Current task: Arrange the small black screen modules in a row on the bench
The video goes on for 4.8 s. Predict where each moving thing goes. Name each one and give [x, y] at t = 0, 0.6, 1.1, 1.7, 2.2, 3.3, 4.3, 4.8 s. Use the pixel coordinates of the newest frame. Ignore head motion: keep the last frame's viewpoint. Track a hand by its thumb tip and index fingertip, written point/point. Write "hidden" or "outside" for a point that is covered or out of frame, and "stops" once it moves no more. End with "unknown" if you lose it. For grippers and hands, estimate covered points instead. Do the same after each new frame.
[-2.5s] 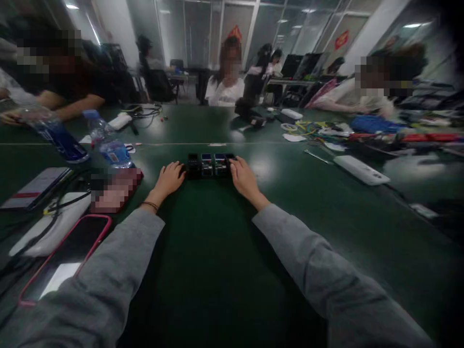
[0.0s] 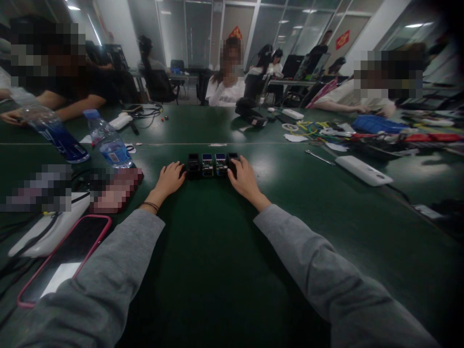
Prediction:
black module casing: [232, 163] [233, 164] [233, 165] [232, 166] [233, 166] [238, 161] [237, 162] [282, 181]
right hand: [229, 170]/[232, 160] [234, 164]/[235, 156] [241, 161]/[239, 155] [230, 176]/[233, 161] [229, 176]/[232, 160] [241, 160]/[243, 160] [236, 166]/[244, 156] unknown

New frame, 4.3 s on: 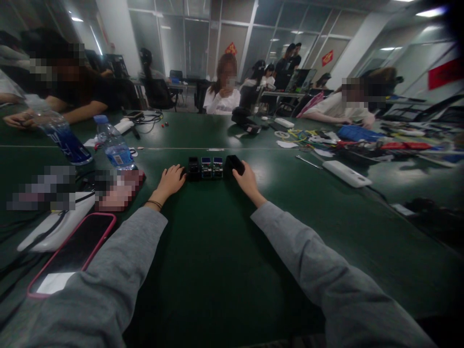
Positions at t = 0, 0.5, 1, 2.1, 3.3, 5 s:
black module casing: [234, 165] [276, 182] [358, 216] stops
green circuit board with screen: [218, 168] [218, 168] [218, 168] [224, 168] [229, 170] hidden

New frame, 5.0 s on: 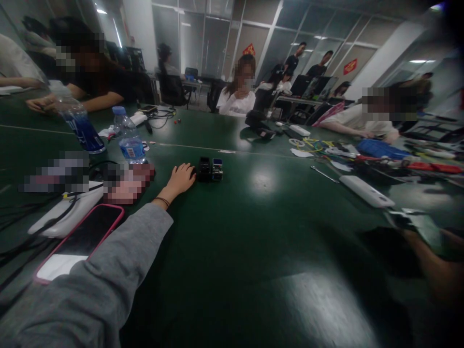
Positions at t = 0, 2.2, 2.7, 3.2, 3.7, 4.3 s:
black module casing: [388, 247] hidden [403, 262] stops

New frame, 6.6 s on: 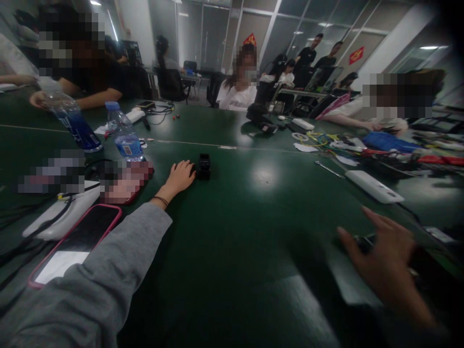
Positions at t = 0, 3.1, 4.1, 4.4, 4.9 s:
black module casing: [428, 269] [328, 201] [217, 164] stops
green circuit board with screen: hidden [328, 199] [215, 164] stops
black module casing: [204, 166] [321, 212] [208, 174] stops
left hand: [195, 171]/[195, 165] [196, 171]/[195, 164] [193, 171]/[196, 164] [192, 167]/[200, 156] [197, 167]/[204, 167]

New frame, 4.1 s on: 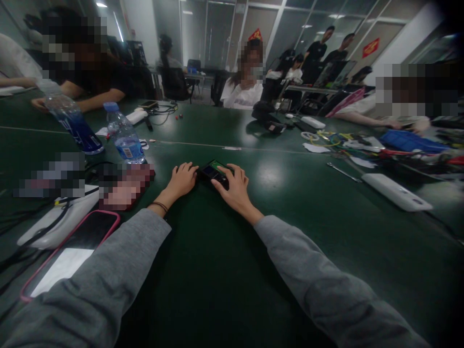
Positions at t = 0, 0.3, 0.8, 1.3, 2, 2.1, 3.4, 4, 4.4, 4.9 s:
black module casing: [219, 171] [218, 171] [219, 171] [220, 172] [239, 176] [240, 176] [235, 176] [236, 174] [231, 173] [240, 162]
green circuit board with screen: [218, 167] [218, 167] [218, 167] [219, 168] [240, 171] [240, 172] [228, 177] [229, 176] stops
left hand: [195, 174]/[198, 166] [194, 170]/[203, 158] [199, 170]/[206, 170] [199, 166]/[203, 163] stops
right hand: [213, 180]/[218, 169] [223, 177]/[218, 174] [227, 172]/[222, 168] [226, 173]/[227, 167] [239, 180]/[246, 170] [240, 179]/[247, 170] [237, 185]/[240, 169] [239, 186]/[240, 170] [233, 186]/[233, 172] [242, 179]/[242, 163]

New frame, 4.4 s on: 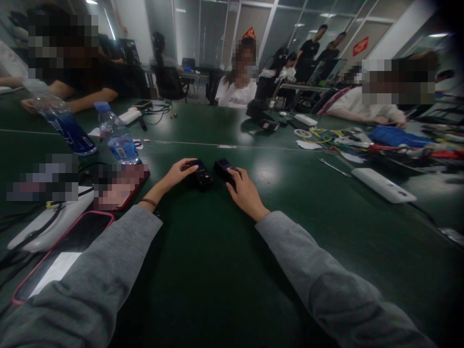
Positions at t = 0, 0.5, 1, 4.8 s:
black module casing: [225, 171] [233, 160] [245, 168] [247, 169]
right hand: [228, 184]/[227, 169] [235, 176]/[235, 161] [248, 173]/[251, 166] [224, 187]/[223, 178]

